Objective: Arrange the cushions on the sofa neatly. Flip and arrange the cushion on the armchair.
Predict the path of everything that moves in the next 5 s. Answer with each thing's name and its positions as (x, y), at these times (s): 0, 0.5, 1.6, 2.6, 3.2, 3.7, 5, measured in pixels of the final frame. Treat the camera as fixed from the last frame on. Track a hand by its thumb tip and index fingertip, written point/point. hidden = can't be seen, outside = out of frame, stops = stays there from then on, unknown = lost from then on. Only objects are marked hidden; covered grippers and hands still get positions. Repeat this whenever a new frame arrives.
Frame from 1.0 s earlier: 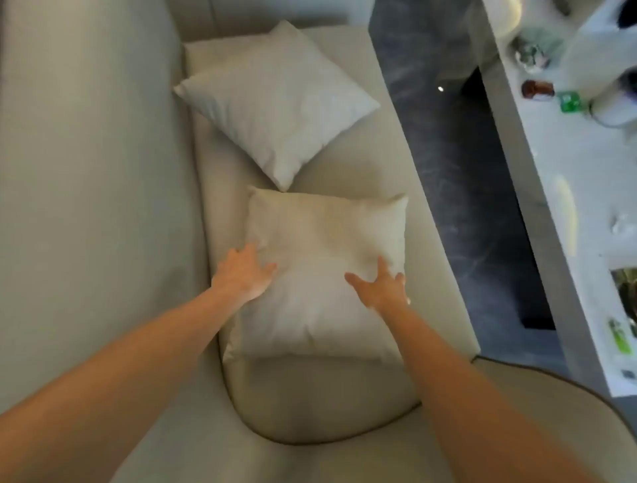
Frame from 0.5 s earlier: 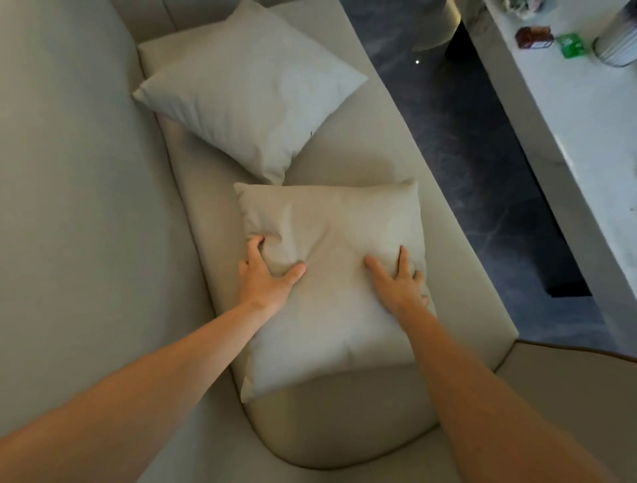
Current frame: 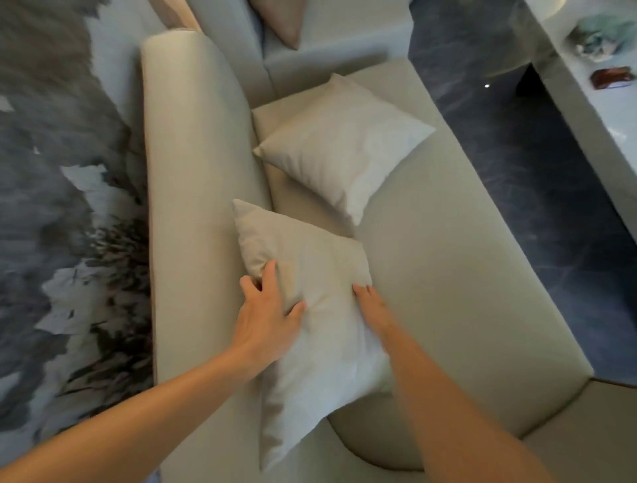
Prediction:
beige square cushion: (314, 324) (304, 277) (304, 277) (304, 277) (304, 277) (304, 277) hidden
beige square cushion: (344, 144) (344, 144) (264, 138) (254, 185) (254, 185) (254, 185) hidden
beige sofa with curved armrest: (398, 269) (398, 269) (398, 269) (404, 331) (419, 452) (380, 351) hidden
left hand: (305, 299)/(273, 258) (307, 188)/(292, 181) (278, 153)/(282, 159) outside outside (265, 476)/(227, 441) unknown
right hand: (353, 285)/(364, 286) (346, 215)/(360, 215) (338, 164)/(331, 188) outside outside outside unknown

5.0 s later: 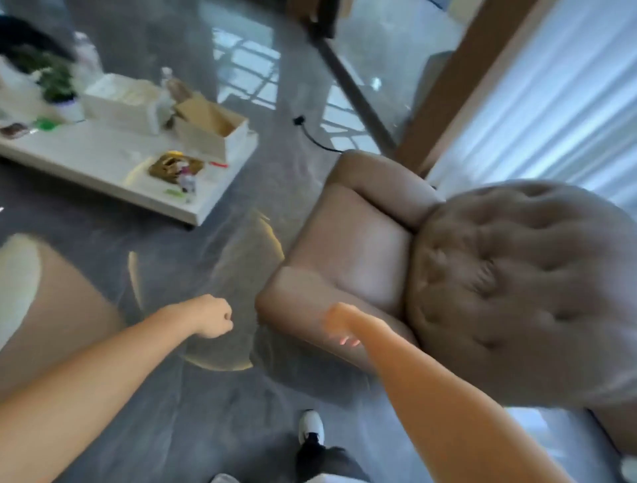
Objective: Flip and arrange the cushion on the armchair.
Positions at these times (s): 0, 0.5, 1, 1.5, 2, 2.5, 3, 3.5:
brown leather armchair: (438, 274) (438, 274) (440, 288) (428, 286) (423, 299) (418, 324) (391, 312) (383, 312)
left hand: (231, 323)/(222, 333) (405, 322)/(396, 326) (607, 358)/(577, 321) (559, 376)/(553, 334) (502, 382)/(486, 361) (399, 338)/(384, 335) (374, 292)/(359, 278) (372, 286)/(360, 272)
right hand: (323, 327)/(328, 327) (564, 301)/(570, 288) (624, 336)/(633, 324) (601, 355)/(613, 337) (522, 384)/(564, 386) (417, 388)/(428, 367) (457, 358)/(467, 320) (448, 354)/(444, 327)

